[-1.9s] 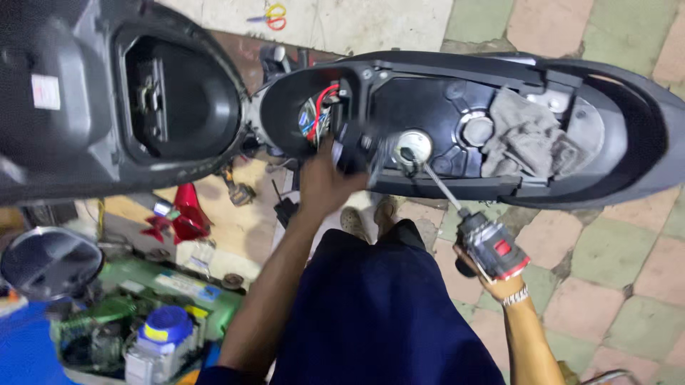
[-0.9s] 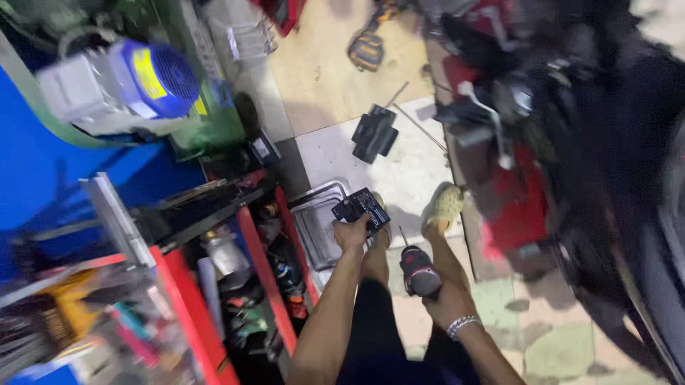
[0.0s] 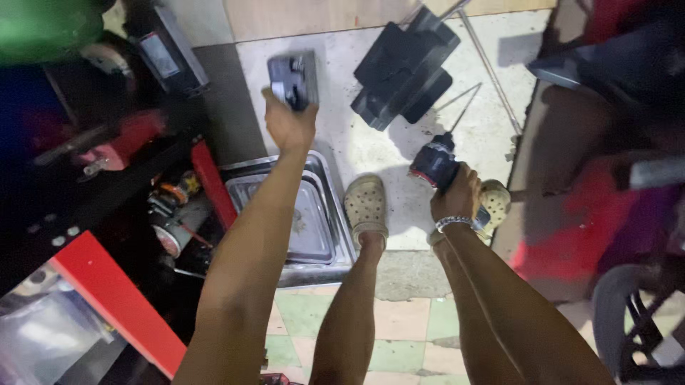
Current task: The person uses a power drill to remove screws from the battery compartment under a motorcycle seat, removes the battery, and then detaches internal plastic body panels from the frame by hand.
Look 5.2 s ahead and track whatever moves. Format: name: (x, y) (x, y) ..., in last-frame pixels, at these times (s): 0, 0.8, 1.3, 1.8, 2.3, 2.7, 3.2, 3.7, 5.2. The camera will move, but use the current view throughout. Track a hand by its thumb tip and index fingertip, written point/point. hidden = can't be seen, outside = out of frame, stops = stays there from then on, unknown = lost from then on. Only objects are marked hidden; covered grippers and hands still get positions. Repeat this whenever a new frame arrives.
black motorcycle battery: (292, 80) (188, 51) (188, 51) (188, 51) (188, 51) (188, 51) (188, 51) (188, 51) hidden
black and red cordless drill: (439, 166) (424, 174) (404, 145) (367, 101) stops
black plastic battery cover: (405, 70) (405, 52) outside outside hidden hidden hidden hidden hidden
left hand: (318, 106)/(281, 93) (384, 111)/(376, 104) (484, 76)/(475, 62) (403, 325)/(403, 307) unknown
right hand: (444, 187)/(458, 167) (435, 199)/(447, 171) (426, 165)/(442, 130) (411, 306)/(411, 276) outside outside outside outside unknown

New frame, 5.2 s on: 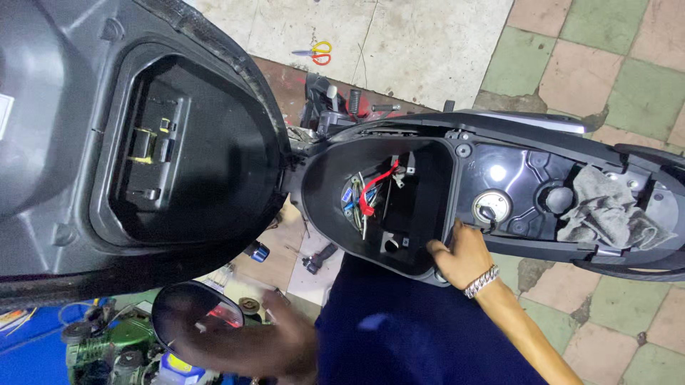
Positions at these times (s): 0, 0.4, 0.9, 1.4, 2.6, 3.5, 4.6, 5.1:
black motorcycle seat with storage bin: (139, 150) (146, 165) (149, 164) (150, 167) (159, 171) (150, 165) (144, 151) (150, 147)
left hand: (263, 304)/(196, 319) (409, 183)/(390, 152) (402, 195)/(402, 164) (398, 194)/(405, 172) (392, 189)/(396, 180) (411, 172)/(407, 171) (413, 176)/(405, 173) (420, 176)/(409, 170)
right hand: (432, 243)/(451, 242) (433, 253)/(451, 246) (431, 258)/(443, 247) (430, 258)/(446, 254) (427, 261)/(440, 246) (424, 272)/(435, 261) (419, 281)/(430, 267) (418, 285)/(431, 261)

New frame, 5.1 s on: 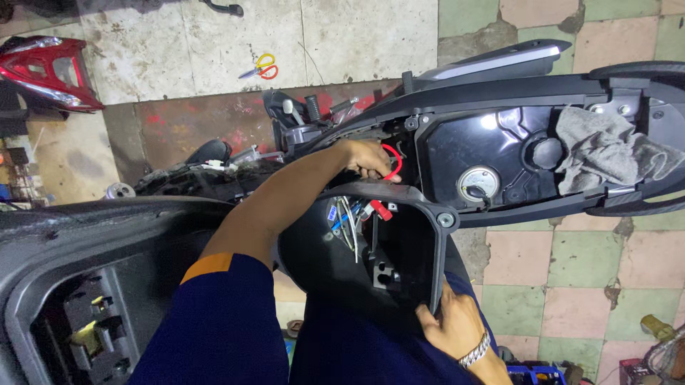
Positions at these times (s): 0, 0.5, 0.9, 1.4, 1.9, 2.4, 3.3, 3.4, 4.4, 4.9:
black motorcycle seat with storage bin: (96, 294) (87, 301) (90, 302) (81, 310) (114, 315) (114, 313) (110, 307) (120, 306) stops
left hand: (393, 180)/(381, 177) (387, 160)/(388, 160) (367, 159)/(360, 160) (379, 169)/(375, 171) (384, 230)/(381, 201) (377, 211)/(371, 207) (378, 206)/(374, 190) (378, 202)/(372, 191) (370, 198)/(364, 192) (380, 195)/(375, 189)

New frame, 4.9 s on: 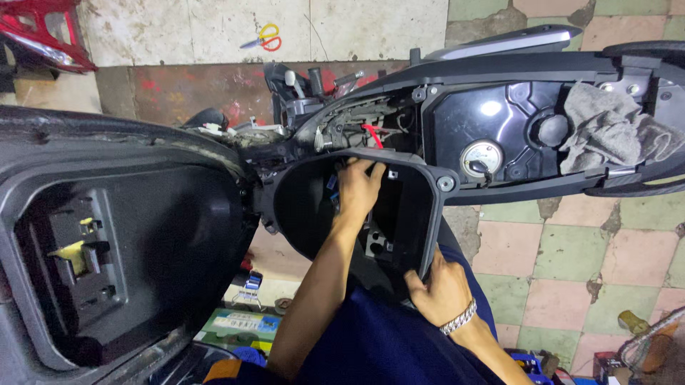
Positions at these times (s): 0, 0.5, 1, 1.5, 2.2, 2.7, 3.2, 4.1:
black motorcycle seat with storage bin: (112, 246) (107, 245) (85, 249) (91, 251) (84, 278) (621, 164) outside outside
left hand: (385, 160)/(380, 156) (381, 162)/(373, 160) (379, 160)/(375, 163) (323, 232)/(319, 226) (262, 291)/(244, 284) (438, 377)/outside outside outside
right hand: (412, 273)/(423, 243) (409, 272)/(420, 246) (414, 274)/(429, 261) (410, 276)/(427, 270) (467, 286)/(480, 271) (543, 271)/(547, 258) (640, 250)/(626, 242) outside

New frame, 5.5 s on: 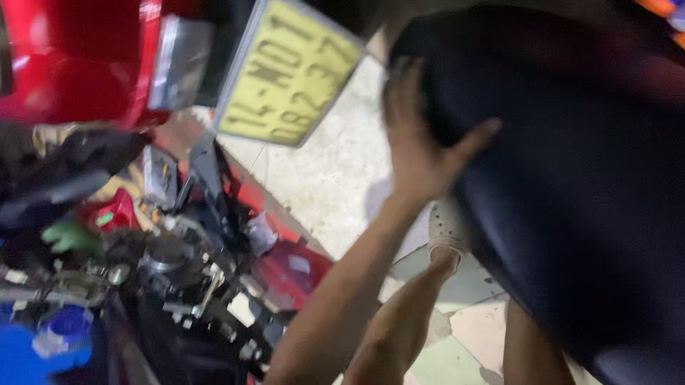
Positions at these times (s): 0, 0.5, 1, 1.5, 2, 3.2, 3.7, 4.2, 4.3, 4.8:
black motorcycle seat with storage bin: (567, 182) (603, 244) (517, 243) (287, 139) hidden hidden hidden hidden hidden hidden
black plastic side panel: (214, 182) (214, 182) (214, 182) (214, 182) (218, 150) (87, 75) (25, 38) (10, 7) outside outside
left hand: (493, 124)/(416, 62) (594, 234)/(538, 149) (352, 273)/(355, 261) (254, 211)/(262, 211) (277, 227)/(287, 226) (117, 163)/(127, 159) (51, 113)/(60, 110) (5, 34)/(27, 37) outside/(12, 17) (9, 3)/(16, 2)
right hand: (528, 190)/(520, 187) (550, 264)/(537, 258) (521, 301)/(525, 282) (258, 188)/(267, 185) (227, 141)/(233, 139) (26, 23)/(44, 21) outside outside outside outside

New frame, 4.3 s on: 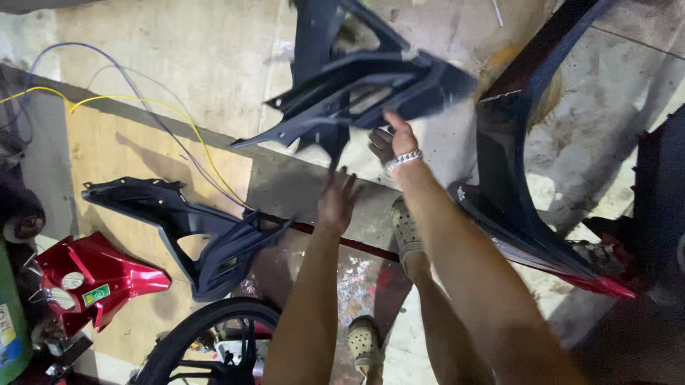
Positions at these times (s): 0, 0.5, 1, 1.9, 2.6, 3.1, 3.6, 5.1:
black plastic side panel: (348, 80) (360, 54) (360, 54) (360, 54) (360, 54) (360, 54) hidden hidden
black plastic side panel: (198, 235) (198, 235) (198, 235) (198, 235) (189, 215) (383, 134) (342, 109) hidden
red and black rear fairing with tail light: (546, 230) (556, 221) (590, 202) (473, 134) (473, 134) (473, 134) (473, 134) hidden
left hand: (340, 179)/(342, 170) (387, 280)/(391, 280) (387, 280)/(392, 275) (326, 293)/(332, 291) (203, 249)/(210, 244) (400, 184)/(416, 162) (357, 268)/(362, 255) (224, 366)/(229, 358)
right hand: (384, 116)/(377, 117) (498, 250)/(527, 237) (527, 277)/(536, 264) (368, 299)/(368, 281) (313, 324)/(316, 301) unknown

